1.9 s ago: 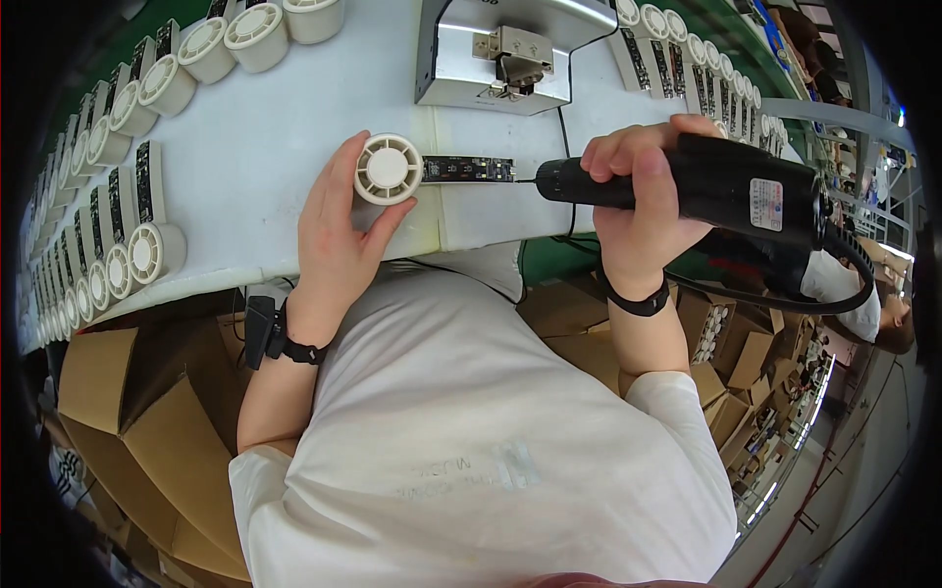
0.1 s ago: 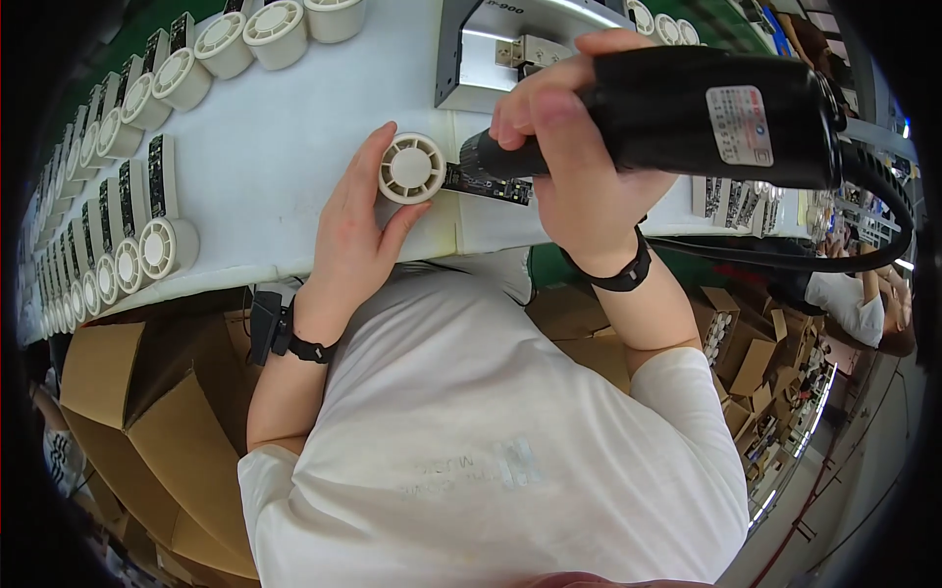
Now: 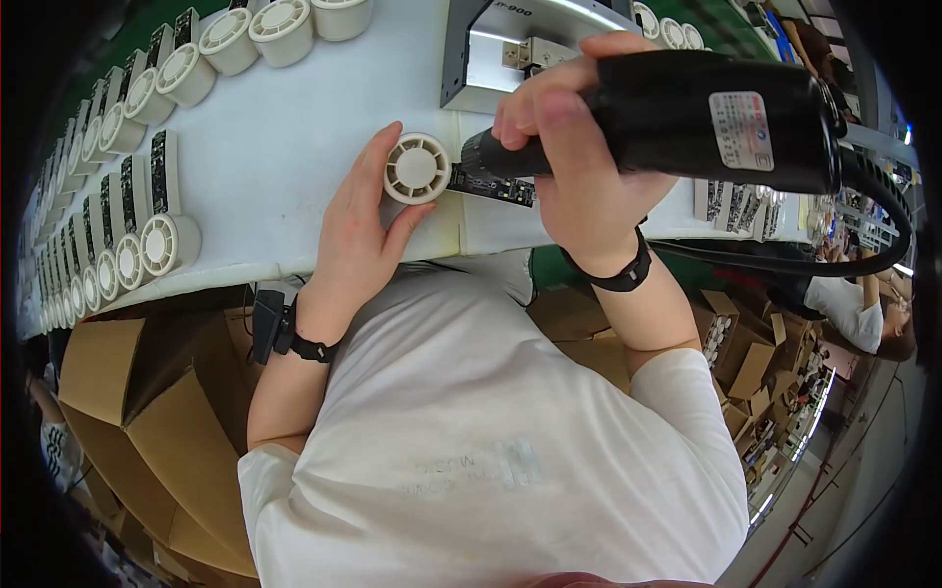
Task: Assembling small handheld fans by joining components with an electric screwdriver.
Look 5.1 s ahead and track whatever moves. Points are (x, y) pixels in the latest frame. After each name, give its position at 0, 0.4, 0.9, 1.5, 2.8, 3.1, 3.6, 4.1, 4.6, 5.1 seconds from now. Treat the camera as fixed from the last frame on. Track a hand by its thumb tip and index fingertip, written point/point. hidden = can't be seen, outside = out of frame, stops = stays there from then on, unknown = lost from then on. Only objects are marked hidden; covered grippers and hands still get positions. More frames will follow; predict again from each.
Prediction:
black electric screwdriver: (662, 118) (633, 118) (710, 197) (746, 302) (705, 221) (663, 121) (644, 109) (632, 92) (731, 79) (714, 103)
right hand: (546, 93)/(579, 41) (520, 97)/(549, 51) (735, 181)/(751, 85) (804, 366)/(852, 249) (675, 191)/(720, 86) (567, 89)/(599, 44) (534, 91)/(567, 45) (509, 89)/(536, 43) (699, 30)/(732, 7) (659, 63)/(683, 17)

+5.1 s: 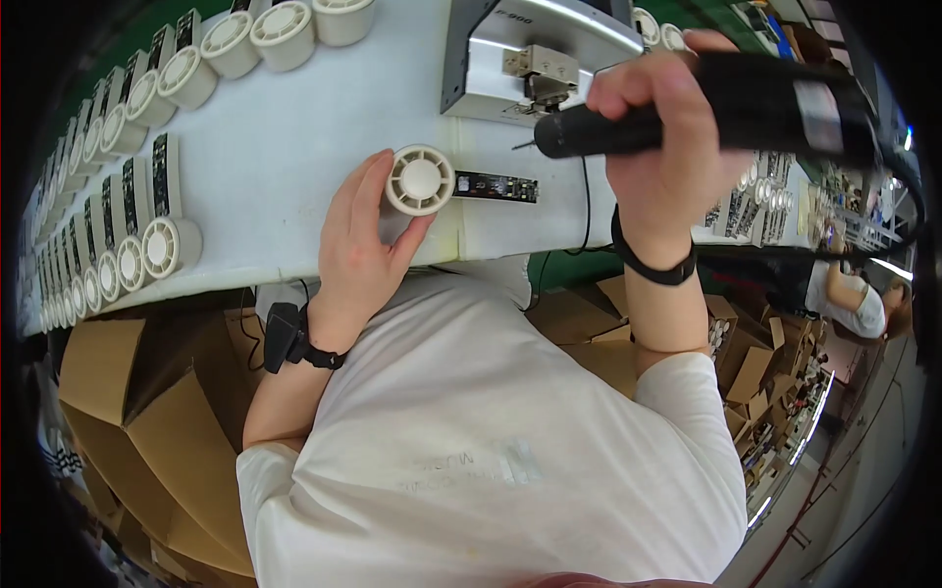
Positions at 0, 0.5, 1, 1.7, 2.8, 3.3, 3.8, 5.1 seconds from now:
black electric screwdriver: (714, 115) (648, 175) (640, 170) (605, 190) (656, 199) (637, 214) (639, 216) (701, 62)
white handheld fan: (421, 179) (419, 179) (418, 181) (417, 184) (126, 185) outside outside outside
white handheld fan: (646, 28) (646, 28) (646, 28) (646, 28) (646, 28) (646, 28) (646, 28) (391, 186)
right hand: (659, 75)/(685, 28) (550, 156)/(585, 76) (538, 152)/(577, 76) (499, 175)/(533, 131) (678, 174)/(669, 181) (657, 197)/(648, 190) (654, 201)/(645, 187) (624, 34)/(657, 13)

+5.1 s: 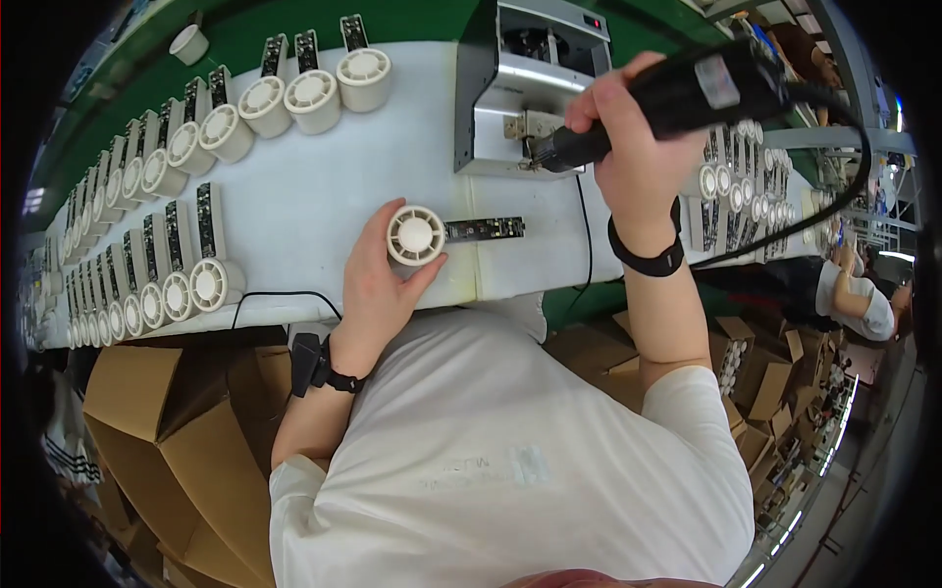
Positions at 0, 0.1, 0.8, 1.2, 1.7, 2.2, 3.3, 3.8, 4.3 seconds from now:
black electric screwdriver: (662, 107) (658, 130) (642, 175) (681, 200) (704, 277) (680, 241) (635, 188) (667, 123) (663, 216)
left hand: (439, 258)/(401, 205) (437, 253)/(398, 201) (437, 254)/(398, 200) (451, 247)/(420, 190) (534, 266)/(539, 244) (489, 265)/(494, 225) unknown
right hand: (597, 95)/(623, 70) (598, 115)/(621, 85) (582, 161)/(605, 128) (659, 175)/(680, 137) (722, 270)/(746, 198) (646, 224)/(676, 171) (570, 171)/(594, 149) (631, 90)/(655, 61) (619, 192)/(650, 148)

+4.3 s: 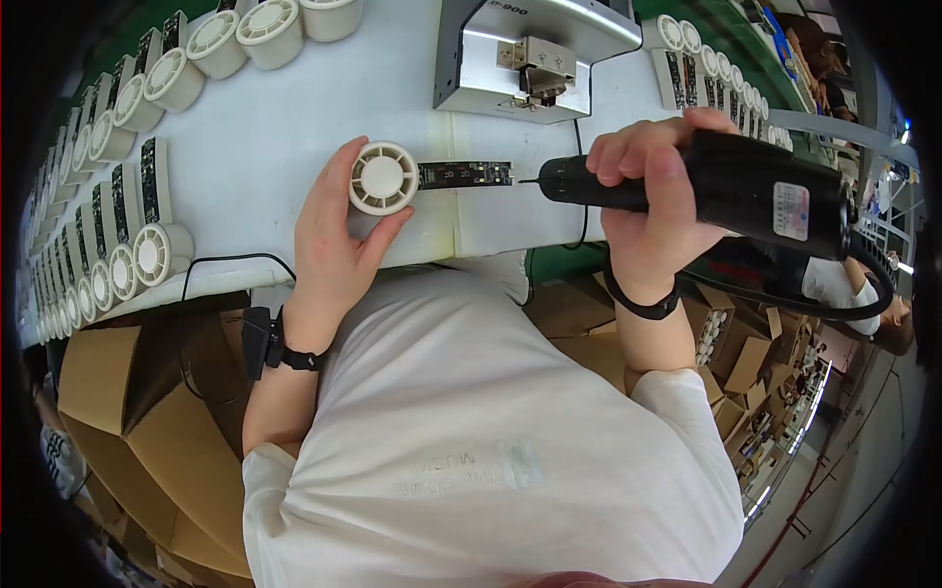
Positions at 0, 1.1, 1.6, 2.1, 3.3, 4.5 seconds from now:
black electric screwdriver: (699, 184) (665, 176) (717, 65) (676, 113) (644, 79) (705, 195)
right hand: (649, 146)/(688, 101) (590, 149)/(622, 113) (710, 34)/outside (559, 52)/(611, 21) (537, 37)/(578, 6) (676, 163)/(706, 85)

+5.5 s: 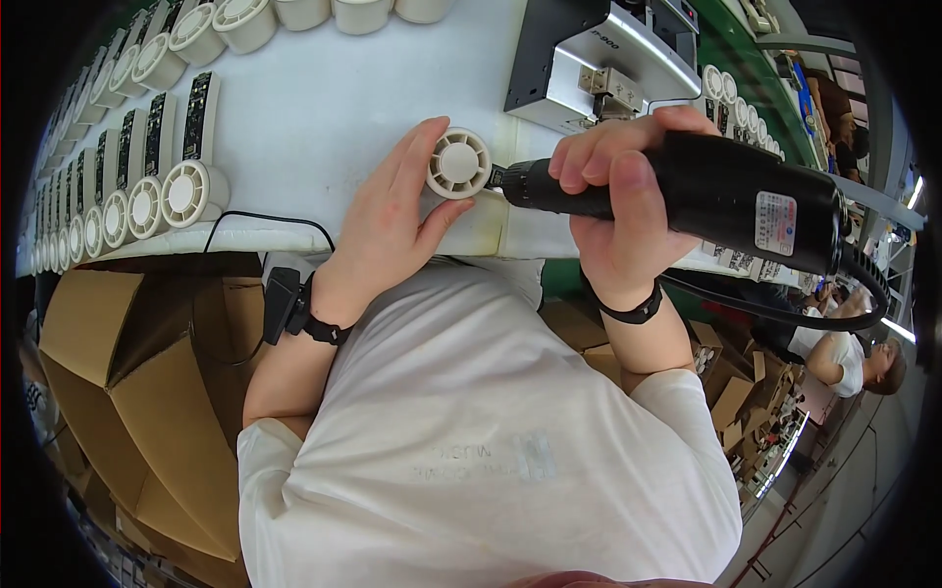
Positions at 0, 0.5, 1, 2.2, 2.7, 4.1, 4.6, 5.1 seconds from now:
black electric screwdriver: (677, 191) (632, 209) (747, 245) (699, 266) (757, 331) (735, 194) (721, 186) (746, 178)
white handheld fan: (459, 162) (457, 165) (437, 168) outside stops
white handheld fan: hidden (725, 80) (725, 80) (747, 100) (774, 213) (471, 154) stops
left hand: (460, 199)/(445, 119) (456, 200)/(443, 124) (422, 200)/(447, 136) (683, 73)/(688, 54) (665, 178)/(686, 123) (465, 186)/(447, 112) stops
right hand: (615, 160)/(658, 92) (534, 180)/(589, 149) (740, 233)/(765, 167) (686, 246)/(699, 228) (739, 322)/(753, 284) (701, 158)/(726, 135) (668, 147)/(695, 135) (689, 133)/(719, 110)

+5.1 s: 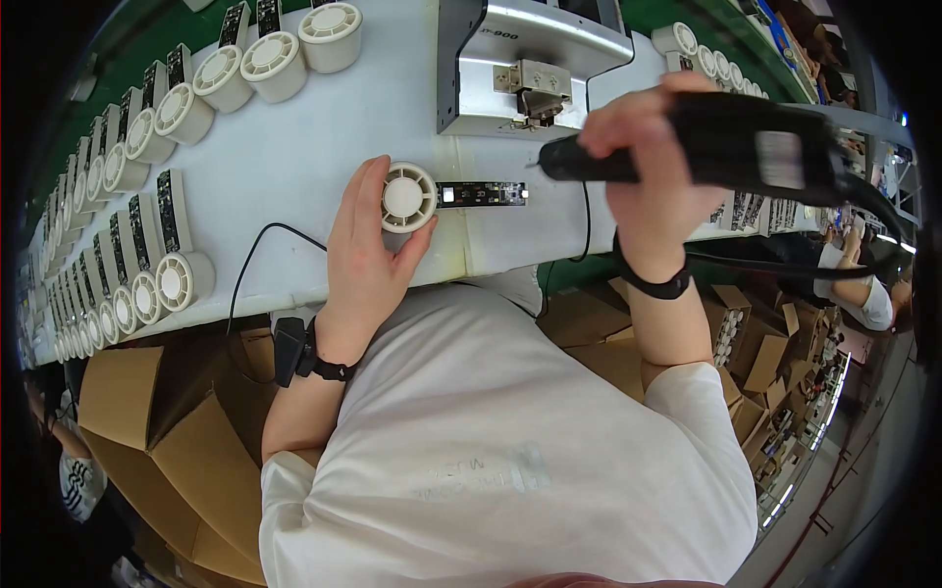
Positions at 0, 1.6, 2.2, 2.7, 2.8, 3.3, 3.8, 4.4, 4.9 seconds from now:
black electric screwdriver: (699, 147) (688, 207) (676, 205) (677, 179) (719, 150) (689, 93) (625, 121) (603, 106) (717, 87)
right hand: (619, 113)/(649, 76) (649, 182)/(676, 136) (623, 176)/(652, 145) (612, 158)/(641, 115) (659, 109)/(688, 65) (610, 46)/(646, 27) (471, 123)/(527, 60) (427, 139)/(459, 131) (663, 27)/(694, 10)

